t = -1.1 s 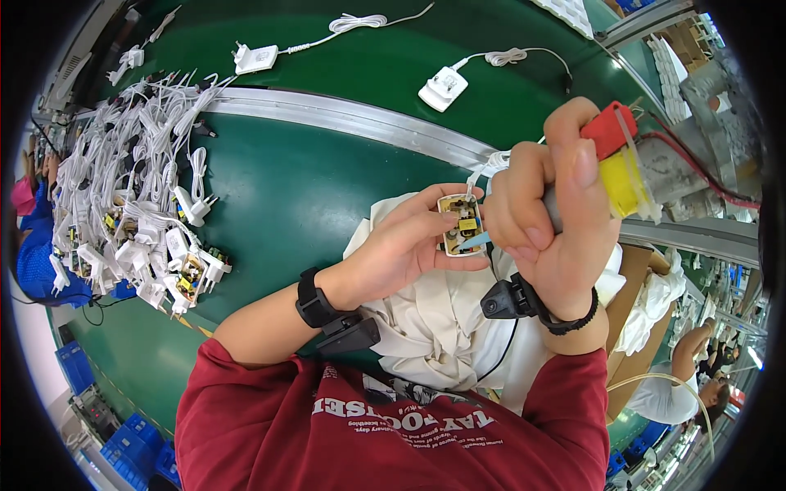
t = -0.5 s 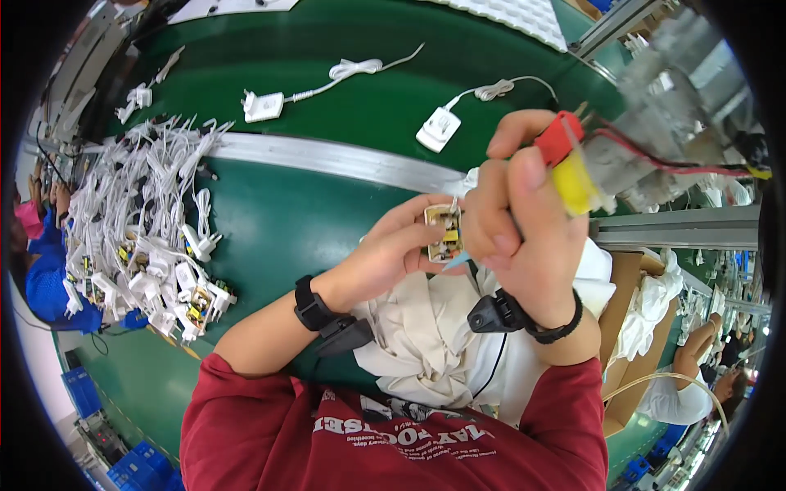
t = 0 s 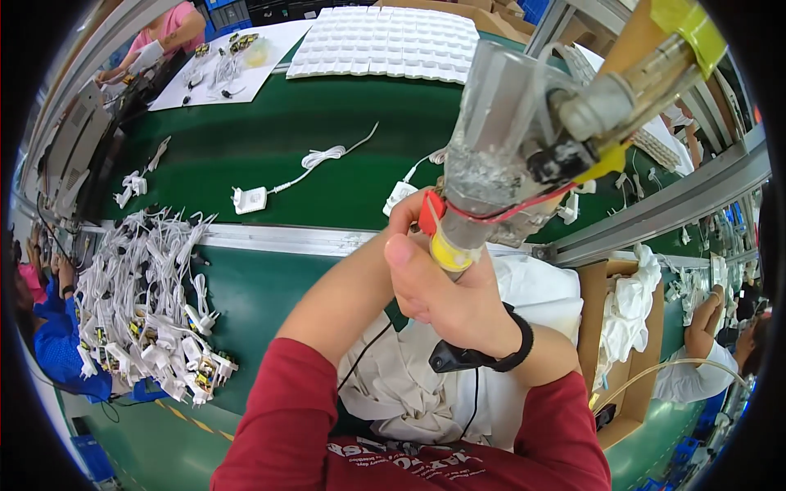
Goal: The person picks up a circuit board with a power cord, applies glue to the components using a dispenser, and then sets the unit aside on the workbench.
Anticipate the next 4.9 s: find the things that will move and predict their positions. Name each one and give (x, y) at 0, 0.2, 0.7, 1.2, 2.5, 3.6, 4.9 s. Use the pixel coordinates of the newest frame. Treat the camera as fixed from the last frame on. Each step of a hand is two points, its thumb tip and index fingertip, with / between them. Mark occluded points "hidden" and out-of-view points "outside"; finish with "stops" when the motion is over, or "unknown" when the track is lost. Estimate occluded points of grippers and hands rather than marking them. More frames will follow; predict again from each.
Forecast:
glue dispenser with red switch and blue nozzle: (453, 247) (456, 245) (458, 239) (469, 207) (451, 240) (439, 255) (458, 240)
white power adapter with circuit board and cord: (399, 199) (399, 199) (354, 193) (409, 320) (400, 307) (410, 308) hidden
left hand: (533, 200)/(539, 165) (497, 211)/(500, 179) (373, 203)/(362, 195) (410, 322)/(417, 293) (389, 305)/(400, 279) (384, 301)/(406, 283) (438, 251)/(458, 234)
right hand: (393, 242)/(394, 238) (393, 241)/(392, 238) (395, 230)/(397, 230) (416, 197)/(415, 200) (413, 212)/(407, 233) (404, 228)/(397, 243) (408, 236)/(400, 226)

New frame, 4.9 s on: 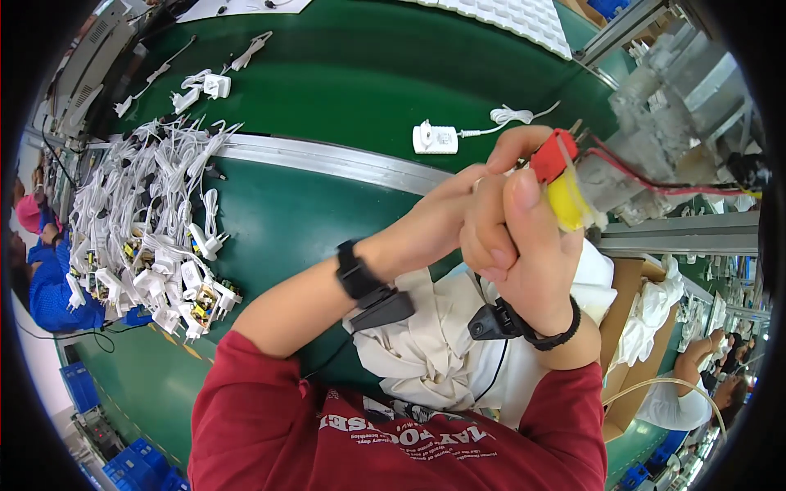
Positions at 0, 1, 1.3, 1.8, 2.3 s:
glue dispenser with red switch and blue nozzle: (570, 198) (579, 186) (579, 183) (588, 176) (597, 160)
white power adapter with circuit board and cord: (435, 139) (435, 139) (431, 154) (415, 138) (424, 259)
left hand: (503, 205)/(523, 192) (523, 166)/(519, 138) (451, 148)/(437, 132) (423, 141)/(414, 143) (453, 253)/(465, 229)
right hand: (520, 177)/(496, 164) (526, 153)/(511, 150) (524, 146)/(505, 150) (532, 142)/(519, 142) (570, 119)/(518, 129)

